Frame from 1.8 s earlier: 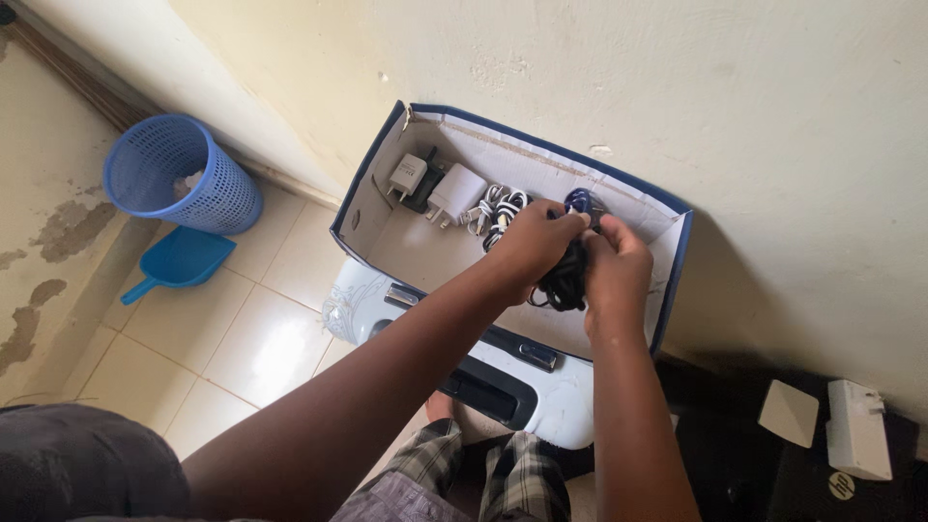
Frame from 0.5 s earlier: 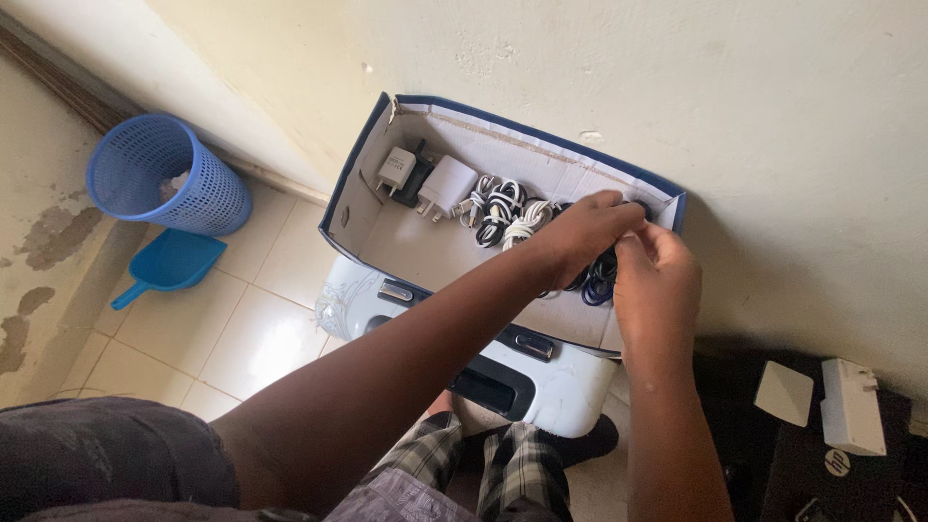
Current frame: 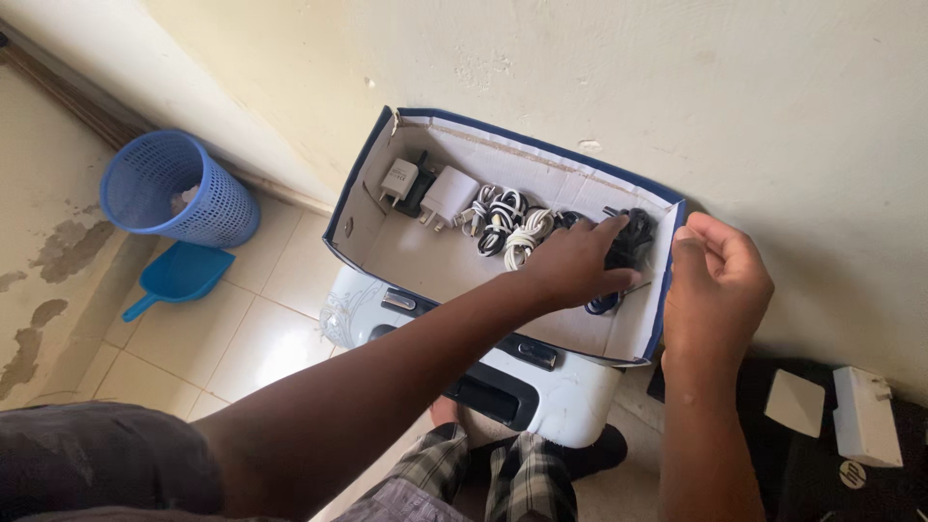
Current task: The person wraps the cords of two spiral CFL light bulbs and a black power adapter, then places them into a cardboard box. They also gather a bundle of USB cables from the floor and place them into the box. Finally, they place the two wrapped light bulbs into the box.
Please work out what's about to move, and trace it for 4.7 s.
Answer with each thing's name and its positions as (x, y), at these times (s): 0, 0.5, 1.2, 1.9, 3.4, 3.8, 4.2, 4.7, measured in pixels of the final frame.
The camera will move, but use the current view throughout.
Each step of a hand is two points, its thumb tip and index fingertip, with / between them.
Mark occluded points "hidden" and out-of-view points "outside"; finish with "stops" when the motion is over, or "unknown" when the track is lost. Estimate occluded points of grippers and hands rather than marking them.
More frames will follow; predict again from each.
small black coiled cable: (631, 238) (545, 192) (565, 224) (554, 200) hidden hidden hidden hidden
white power strip wrapped in white cord: hidden hidden hidden hidden outside outside outside (275, 510)
black power adapter with bundled cord: hidden hidden hidden hidden (323, 493) (323, 493) (323, 493) (339, 463)
left hand: (631, 283)/(619, 216) (548, 224)/(535, 175) (568, 250)/(568, 204) (556, 225)/(552, 177) outside outside (298, 503)/(296, 513) (318, 484)/(328, 494)
right hand: (686, 238)/(693, 226) (647, 229)/(647, 221) (571, 211)/(569, 252) (564, 227)/(568, 227) outside outside/(303, 481) (341, 473)/(368, 429) (366, 459)/(375, 443)

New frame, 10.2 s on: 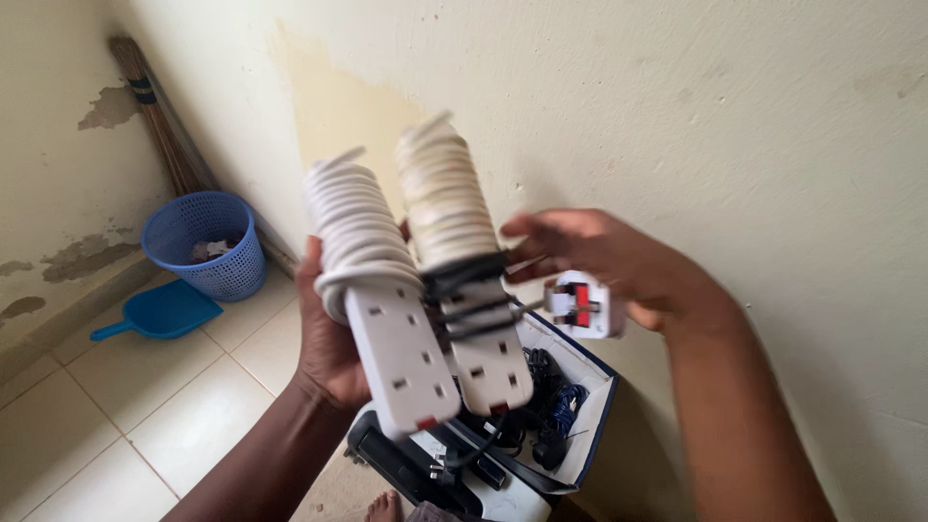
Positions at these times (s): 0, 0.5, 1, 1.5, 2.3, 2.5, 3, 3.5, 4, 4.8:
white power strip wrapped in white cord: (373, 293) (335, 244) (307, 264) (359, 240) (418, 206) (421, 217) (394, 314) (413, 279) (398, 277) (406, 308)
power strip wrapped in cream and black cord: (460, 268) (417, 192) (387, 221) (410, 178) (478, 151) (495, 153) (485, 284) (455, 239) (440, 233) (479, 264)
left hand: (309, 238)/(409, 229) (256, 217)/(356, 188) (221, 230)/(332, 204) (296, 215)/(384, 202) (342, 197)/(434, 174) (330, 203)/(425, 177) (334, 252)/(422, 268) (374, 261)/(427, 249) (346, 261)/(409, 249) (383, 272)/(425, 272)
right hand: (528, 239)/(504, 244) (467, 355)/(465, 343) (577, 241)/(549, 278) (465, 267)/(466, 267) (511, 265)/(537, 254) (481, 275)/(488, 258) (555, 355)/(576, 358) (527, 264)/(540, 288) (505, 333)/(509, 308) (480, 327)/(512, 249)

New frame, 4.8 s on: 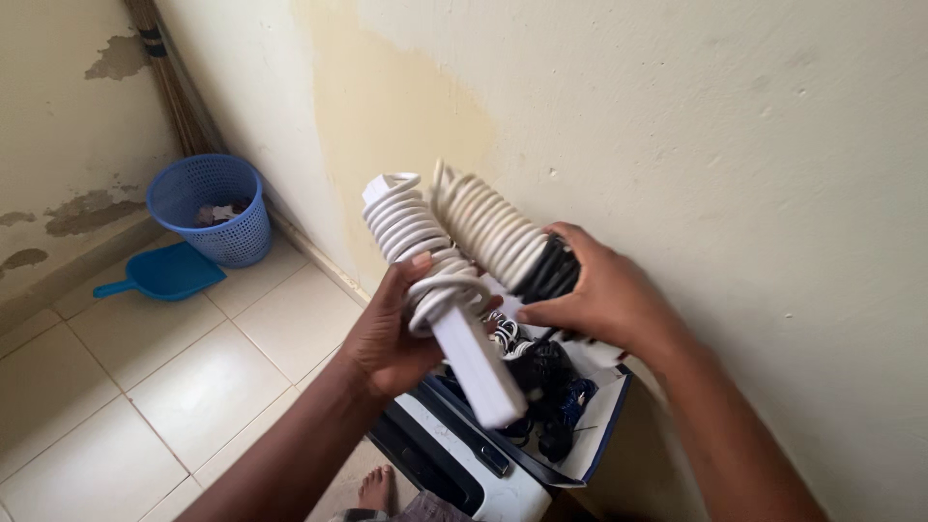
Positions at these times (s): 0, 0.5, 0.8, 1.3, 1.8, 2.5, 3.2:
white power strip wrapped in white cord: (439, 294) (384, 288) (377, 285) (378, 287) (378, 283) (470, 313) (482, 368)
power strip wrapped in cream and black cord: (522, 257) (538, 328) (541, 309) (494, 335) (487, 336) (531, 363) (531, 363)
left hand: (423, 257)/(458, 260) (345, 240)/(400, 246) (336, 240)/(397, 247) (334, 241)/(404, 247) (325, 246)/(391, 237) (486, 285)/(466, 278) (487, 327)/(457, 359)
right hand: (511, 320)/(546, 243) (554, 381)/(563, 299) (551, 358)/(570, 280) (500, 380)/(515, 309) (490, 344)/(507, 317) (587, 301)/(592, 294) (527, 418)/(533, 371)

